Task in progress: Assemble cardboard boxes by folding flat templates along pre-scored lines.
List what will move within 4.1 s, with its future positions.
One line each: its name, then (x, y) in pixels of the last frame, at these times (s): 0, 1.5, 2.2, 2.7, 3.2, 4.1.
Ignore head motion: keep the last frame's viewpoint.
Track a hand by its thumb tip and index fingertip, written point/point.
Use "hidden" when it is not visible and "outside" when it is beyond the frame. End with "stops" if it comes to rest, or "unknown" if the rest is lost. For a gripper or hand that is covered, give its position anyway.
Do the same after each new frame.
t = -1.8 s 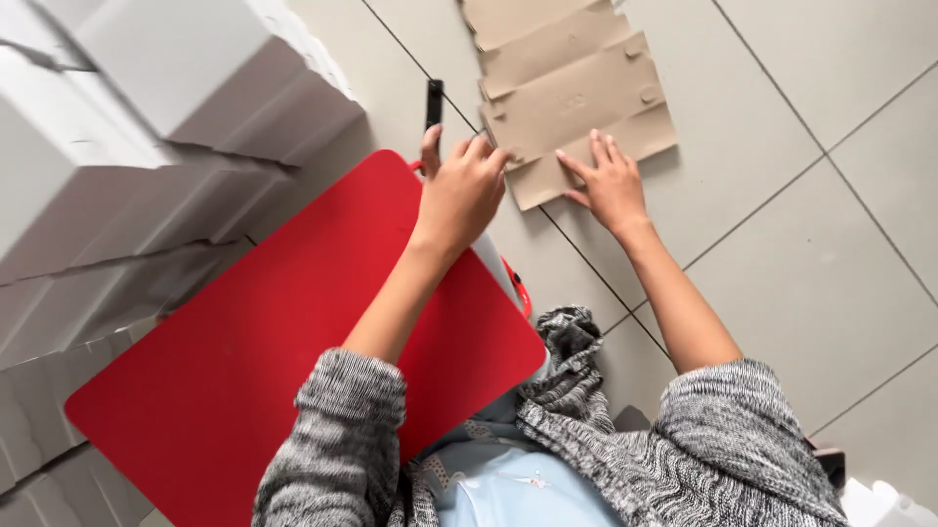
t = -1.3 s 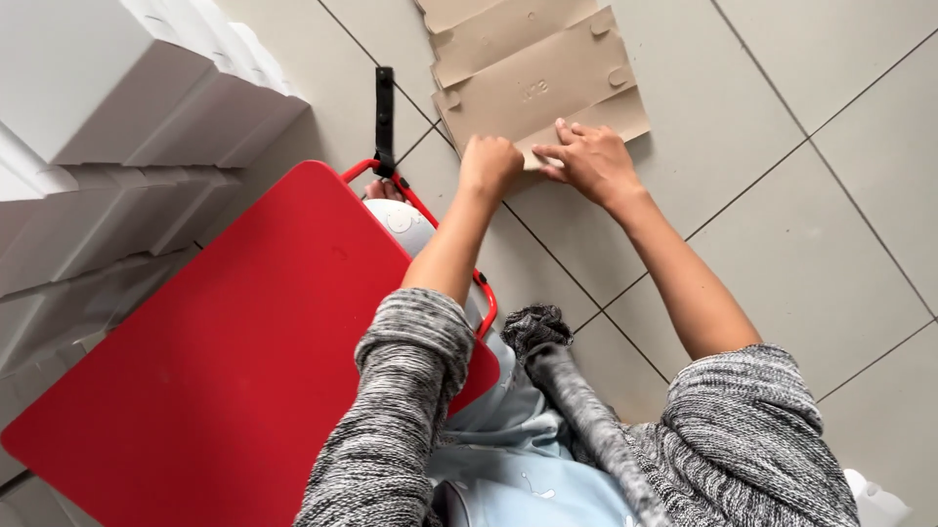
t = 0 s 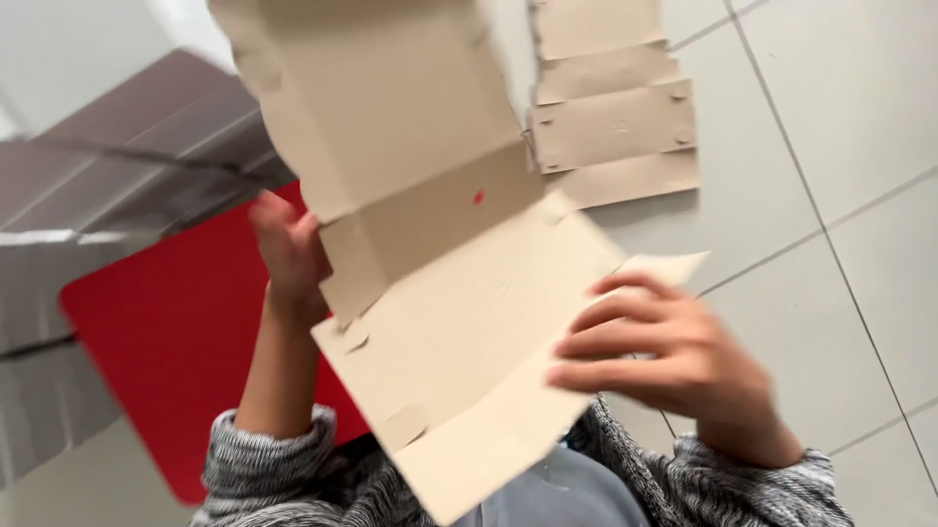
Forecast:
white and brown cardboard box template: (440, 242) (290, 404) (322, 349) (322, 358) (335, 353) (283, 397)
left hand: (311, 212)/(273, 216) (293, 448)/(259, 440) (313, 339)/(271, 302) (321, 335)/(280, 302) (329, 319)/(290, 279) (251, 349)/(230, 361)
right hand: (597, 378)/(549, 374) (473, 364)/(465, 358) (406, 317)/(403, 268) (335, 285)/(331, 261) (364, 295)/(356, 250) (407, 314)/(410, 310)

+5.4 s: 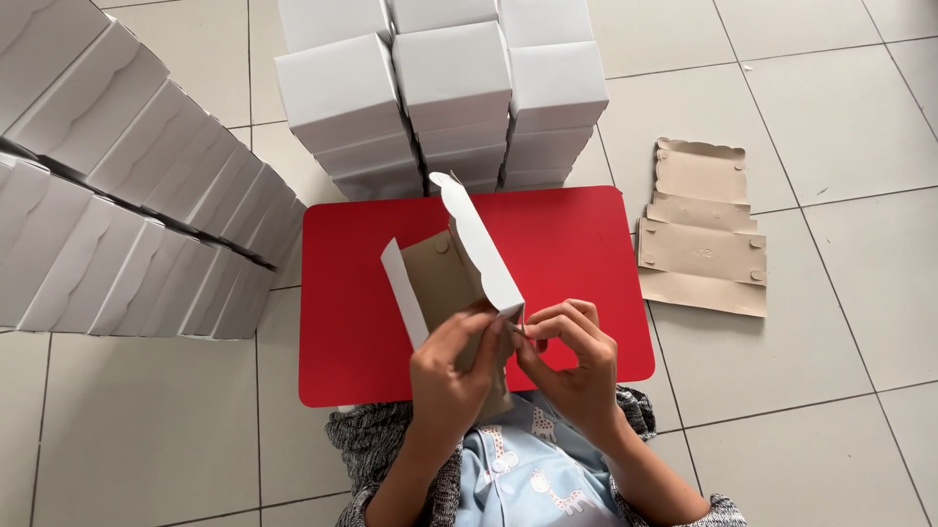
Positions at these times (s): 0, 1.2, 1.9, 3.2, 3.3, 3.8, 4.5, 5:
white and brown cardboard box template: (462, 285) (460, 314) (464, 316) (443, 325) (446, 329) (451, 353) (427, 294) (421, 290)
left hand: (500, 328)/(501, 318) (445, 345)/(447, 349) (484, 365)/(495, 334) (506, 386)/(533, 360) (504, 387)/(535, 372) (462, 475)/(455, 441) (428, 414)/(411, 360) (451, 370)/(457, 345)
right hand: (515, 333)/(528, 345) (546, 289)/(569, 229) (513, 355)/(512, 345) (514, 373)/(501, 363) (524, 386)/(510, 378) (447, 451)/(443, 444) (544, 295)/(558, 278) (555, 257)/(563, 278)

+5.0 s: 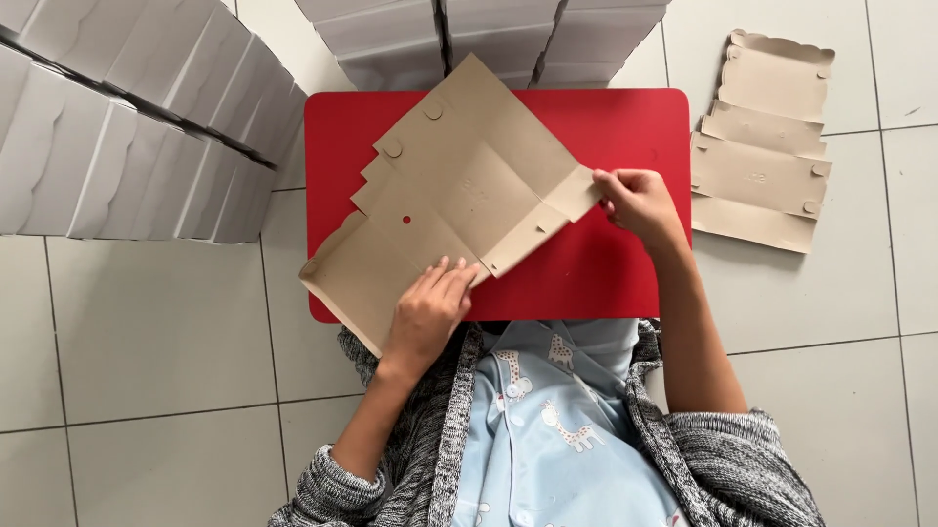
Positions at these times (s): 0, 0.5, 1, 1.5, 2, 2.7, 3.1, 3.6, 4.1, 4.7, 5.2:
white and brown cardboard box template: (440, 205) (440, 209) (423, 211) (413, 223) (445, 209) (451, 209) (450, 215) (431, 230) (425, 233) (426, 228) (425, 201)
left hand: (469, 294)/(477, 268) (460, 295)/(491, 270) (475, 259)/(485, 245) (475, 269)/(468, 270) (483, 262)/(499, 262) (518, 292)/(520, 264) (500, 282)/(502, 251) (501, 265)/(501, 243) (505, 267)/(505, 258) (519, 284)/(515, 267) (497, 271)/(502, 249)
right hand: (597, 176)/(603, 201) (579, 148)/(590, 173) (488, 277)/(499, 277) (505, 288)/(517, 285) (524, 277)/(527, 277) (517, 271)/(525, 267) (528, 265)/(535, 260) (531, 261)/(527, 259) (529, 271)/(532, 272) (531, 286)/(529, 287) (590, 257)/(561, 222)

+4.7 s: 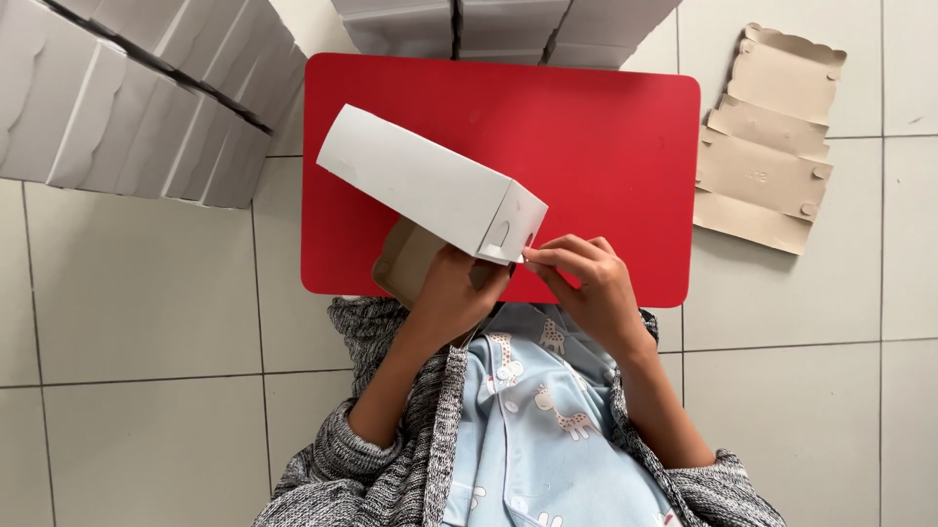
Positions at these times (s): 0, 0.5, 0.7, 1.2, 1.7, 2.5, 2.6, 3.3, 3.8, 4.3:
white and brown cardboard box template: (428, 198) (428, 171) (508, 220) (511, 204) (520, 188) (497, 214) (493, 215) (493, 215) (500, 212) (504, 212)
left hand: (520, 260)/(517, 243) (497, 248)/(504, 225) (506, 251)/(536, 234) (492, 224)/(537, 193) (490, 170)/(498, 175) (503, 213)/(518, 209) (508, 214)/(520, 216) (515, 239)/(525, 223) (550, 248)/(547, 224) (537, 238)/(535, 240)
right hand: (532, 263)/(531, 265) (598, 234)/(568, 198) (610, 275)/(601, 184) (571, 239)/(587, 194) (580, 213)/(601, 159) (524, 209)/(526, 195) (530, 206)/(532, 197) (516, 210)/(509, 204) (514, 217)/(516, 180) (549, 248)/(568, 226)

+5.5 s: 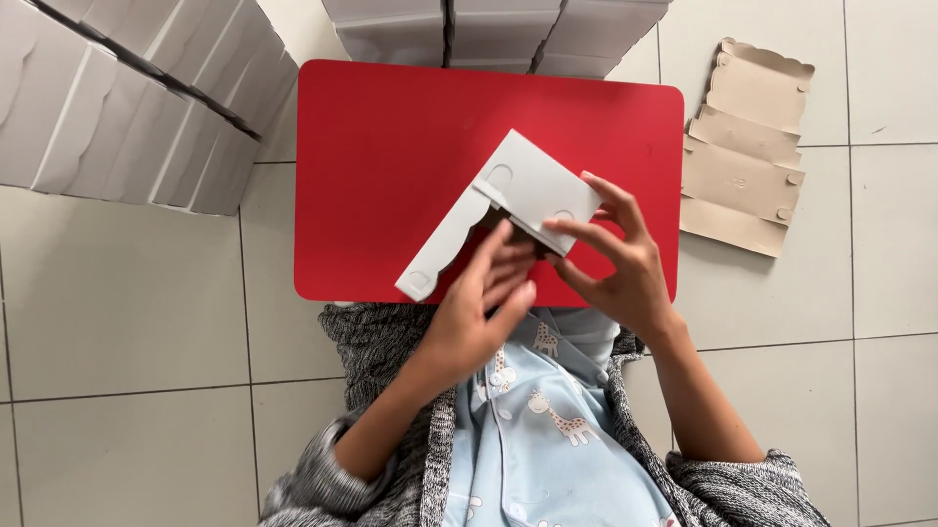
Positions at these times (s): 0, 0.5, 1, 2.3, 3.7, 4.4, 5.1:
white and brown cardboard box template: (506, 205) (523, 267) (540, 274) (549, 182) hidden hidden hidden
left hand: (531, 285)/(516, 234) (363, 285)/(394, 217) (507, 280)/(482, 203) (540, 263)/(523, 190) outside (675, 194)/(682, 194) (662, 181)/(663, 190)
right hand: (553, 253)/(552, 224) (621, 198)/(609, 193) (555, 251)/(570, 192) (592, 194)/(601, 166) unknown

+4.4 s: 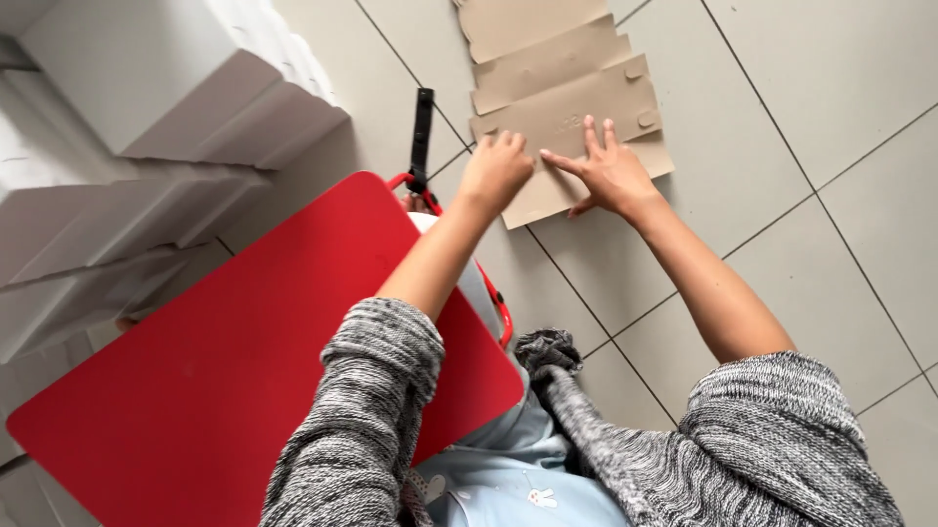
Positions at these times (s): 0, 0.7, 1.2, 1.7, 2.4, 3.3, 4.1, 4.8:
white and brown cardboard box template: (557, 88) (559, 90) (562, 81) (760, 83) (227, 424) (250, 382) (292, 417) (295, 396)
left hand: (517, 171)/(523, 166) (493, 168)/(502, 174) (498, 243)/(510, 213) (551, 165)/(575, 116) (218, 401)/(211, 378) (315, 475)/(292, 428) (256, 472)/(175, 472) (250, 424)/(193, 405)
right hand: (574, 217)/(545, 156) (572, 171)/(571, 176) (598, 96)/(591, 109) (885, 151)/(894, 174) outside (364, 408)/(347, 359) (384, 399)/(383, 353) (298, 405)/(239, 340)

